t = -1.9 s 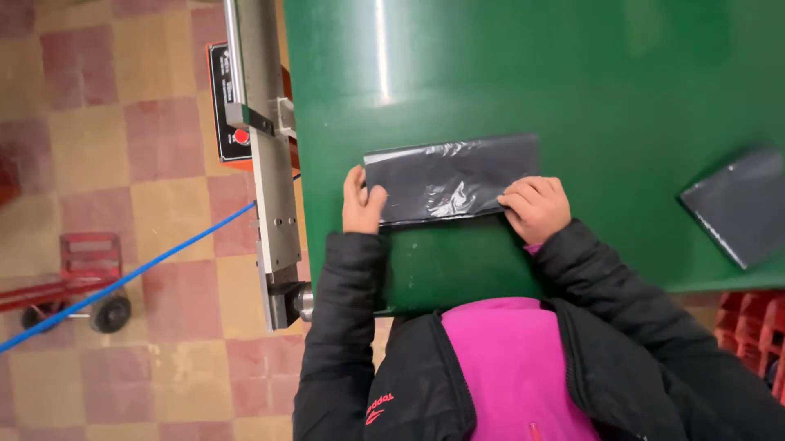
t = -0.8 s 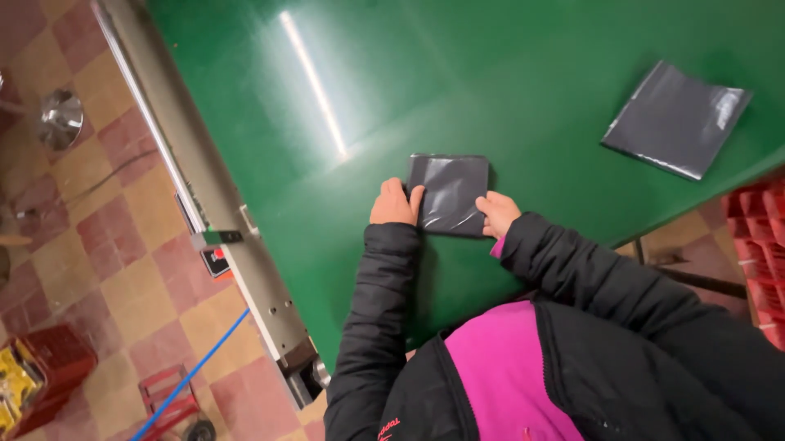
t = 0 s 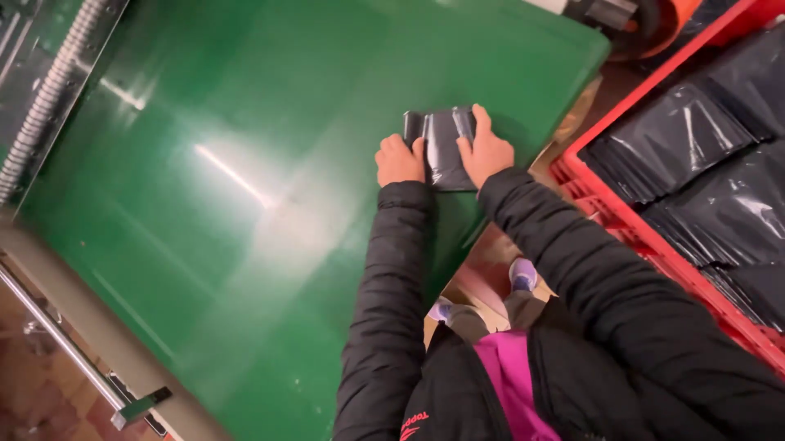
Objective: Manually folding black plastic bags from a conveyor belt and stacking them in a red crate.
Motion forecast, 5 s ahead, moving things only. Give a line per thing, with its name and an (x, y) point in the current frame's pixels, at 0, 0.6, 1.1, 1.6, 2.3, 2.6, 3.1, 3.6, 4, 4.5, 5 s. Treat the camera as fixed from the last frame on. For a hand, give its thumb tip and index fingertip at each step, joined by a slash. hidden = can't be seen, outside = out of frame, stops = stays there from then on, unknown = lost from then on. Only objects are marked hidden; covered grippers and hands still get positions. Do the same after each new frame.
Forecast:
black plastic bag: (442, 149) (555, 188) outside outside hidden hidden hidden hidden hidden hidden hidden
black plastic bag: (505, 159) (545, 181) outside hidden hidden hidden hidden hidden hidden hidden hidden
black plastic bag: hidden hidden hidden (489, 84) (489, 84) (401, 173) (393, 170) (382, 127) (376, 131) (378, 130) (387, 169)
left hand: (424, 135)/(402, 139) (568, 189)/(564, 174) (622, 212)/(626, 198) (588, 224)/(588, 213) (470, 268)/(469, 245) (458, 285)/(464, 263) (423, 244)/(427, 235) (299, 144)/(302, 151) (302, 148)/(304, 153) (356, 138)/(347, 126) (314, 210)/(323, 192)
right hand: (463, 135)/(481, 99) (577, 190)/(585, 133) outside outside (541, 270)/(526, 262) (497, 222)/(475, 230) (509, 184)/(506, 149) (419, 70)/(430, 59) (367, 68)/(348, 42) (360, 61)/(356, 57) (430, 160)/(422, 159)

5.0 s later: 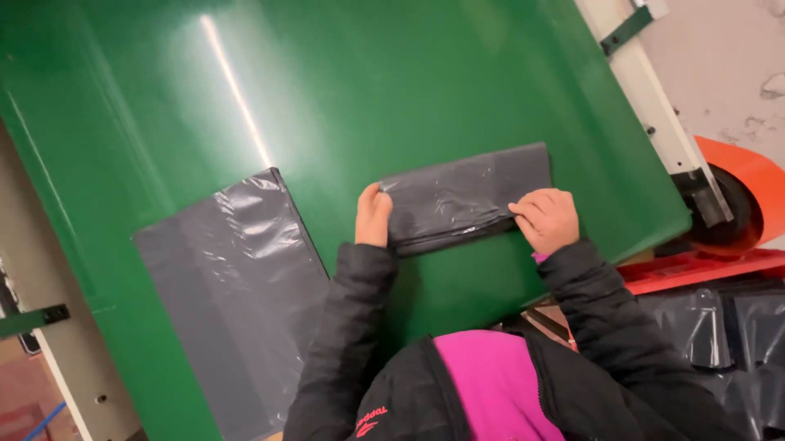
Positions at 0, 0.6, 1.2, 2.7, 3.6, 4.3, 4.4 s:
black plastic bag: (466, 196) (469, 204) (476, 218) (555, 251) stops
black plastic bag: (233, 304) (233, 304) (233, 304) (307, 350) (330, 293) (314, 310) (312, 312)
left hand: (379, 194)/(389, 181) (420, 258)/(419, 256) (454, 213)/(437, 217) outside (260, 331)/(243, 314) (211, 341)/(227, 310) (258, 371)/(224, 342)
right hand: (517, 212)/(513, 208) (472, 264)/(459, 243) (503, 237)/(491, 228) (375, 389)/(369, 389) (338, 236)/(341, 217) (351, 333)/(339, 328) (354, 335)/(344, 330)

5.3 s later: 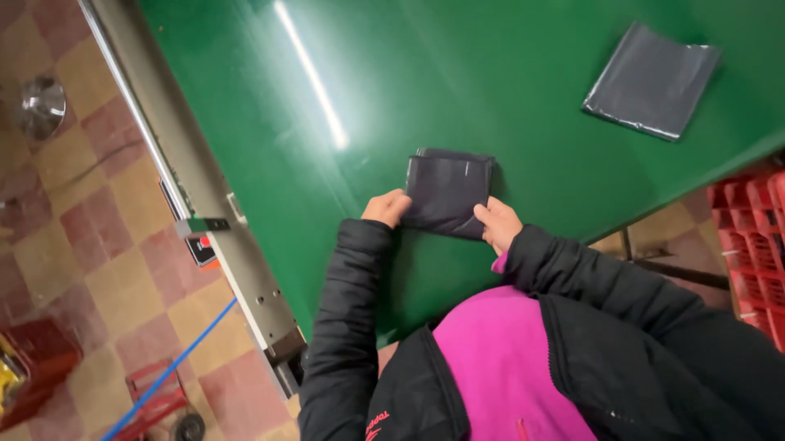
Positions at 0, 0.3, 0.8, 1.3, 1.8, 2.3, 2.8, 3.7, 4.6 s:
black plastic bag: (651, 81) (651, 81) (727, 118) outside outside hidden hidden hidden hidden
black plastic bag: (448, 194) (450, 182) (601, 82) (589, 90) outside outside outside stops
black plastic bag: hidden hidden hidden hidden hidden outside outside (611, 99) (565, 107)
left hand: (408, 198)/(405, 207) (426, 168)/(407, 167) (579, 58)/(564, 55) (593, 62)/(577, 57) outside (784, 198)/outside (646, 209)/(647, 161) (518, 124)/(514, 120) (498, 85)/(474, 76)
right hand: (474, 206)/(461, 195) (479, 193)/(472, 190) (659, 61)/(703, 32) (651, 78)/(710, 22) outside outside (756, 211)/(743, 192) (687, 53)/(685, 41) (572, 37)/(579, 16)

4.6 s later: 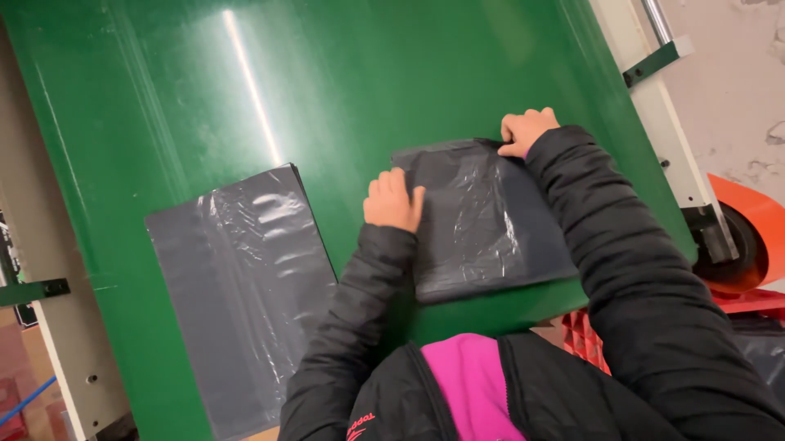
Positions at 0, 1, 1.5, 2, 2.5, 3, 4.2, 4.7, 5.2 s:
black plastic bag: (483, 220) (502, 244) (509, 235) (515, 225) (514, 251) (544, 261) stops
black plastic bag: (239, 300) (239, 300) (239, 300) (239, 300) (260, 292) (278, 300) (318, 267) (301, 292) (291, 309)
left hand: (422, 189)/(401, 174) (442, 301)/(439, 295) (467, 209)/(468, 229) (483, 218)/(465, 223) (346, 353)/(344, 360) (210, 425)/(217, 408) (265, 283)/(256, 273) (216, 286)/(263, 259) (255, 369)/(236, 348)
right hand: (500, 153)/(509, 136) (517, 296)/(509, 276) (534, 265)/(527, 252) (485, 248)/(491, 230) (457, 287)/(464, 251) (362, 403)/(361, 377) (344, 210)/(343, 185) (330, 267)/(319, 262) (352, 321)/(342, 318)

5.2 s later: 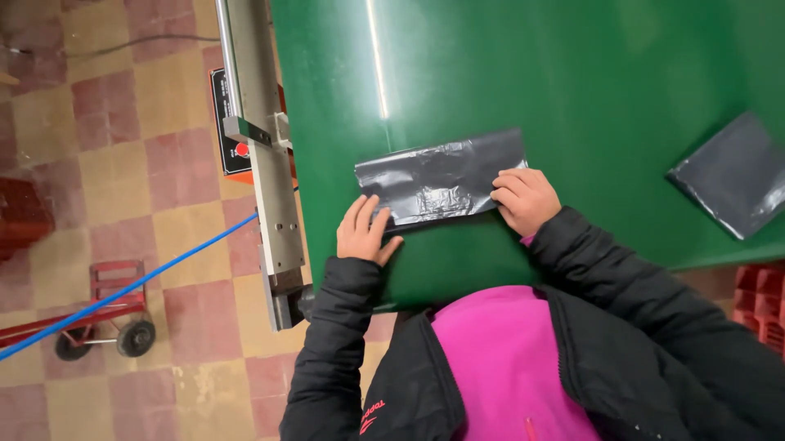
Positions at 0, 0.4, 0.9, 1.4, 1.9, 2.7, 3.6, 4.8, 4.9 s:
black plastic bag: (442, 179) (473, 187) (497, 167) (709, 149) (767, 136) outside outside (784, 244) (784, 244)
black plastic bag: hidden hidden hidden hidden hidden hidden outside (602, 88) (594, 101)
left hand: (396, 236)/(385, 209) (440, 255)/(445, 244) (471, 158)/(449, 143) (652, 132)/(635, 124) (733, 111)/(702, 99) outside outside (577, 214)/(586, 203) (584, 222)/(591, 218)
right hand: (502, 201)/(496, 193) (454, 251)/(439, 235) (513, 190)/(506, 179) (700, 174)/(755, 147) (765, 154)/outside outside outside (609, 243)/(613, 224) (632, 234)/(637, 215)

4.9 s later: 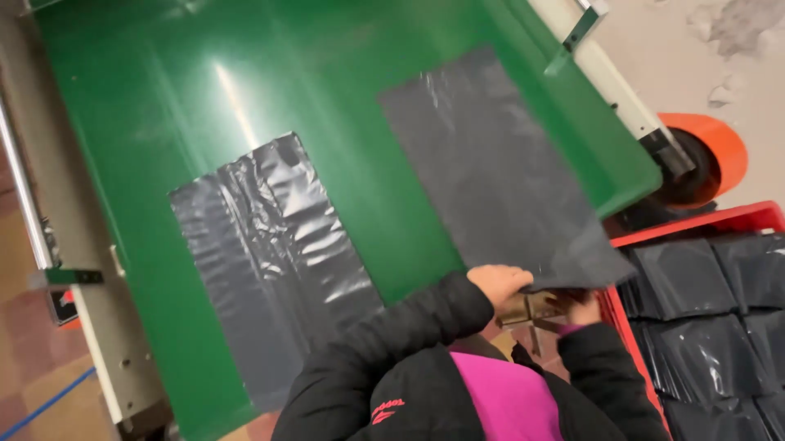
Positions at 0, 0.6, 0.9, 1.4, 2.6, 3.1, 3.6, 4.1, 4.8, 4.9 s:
black plastic bag: (500, 172) (486, 181) (486, 180) (483, 181) (498, 224) (480, 246) (494, 269) stops
black plastic bag: (272, 260) (272, 260) (272, 260) (272, 260) (272, 260) (272, 260) (264, 297) (272, 312) (260, 255) (259, 257)
left hand: (517, 283)/(523, 278) (413, 139)/(409, 137) (412, 138)/(401, 146) (412, 165)/(441, 167) (472, 199)/(466, 221) (445, 237)/(427, 235) (294, 409)/(298, 428) outside (203, 260)/(187, 250) (205, 264)/(188, 252)
right hand: (562, 280)/(562, 261) (538, 136)/(548, 131) (523, 126)/(536, 93) (517, 129)/(518, 120) (498, 274)/(486, 260) (512, 276)/(502, 277) (398, 387)/(399, 382) (401, 387)/(403, 352) (297, 202)/(298, 188) (290, 198)/(294, 171)

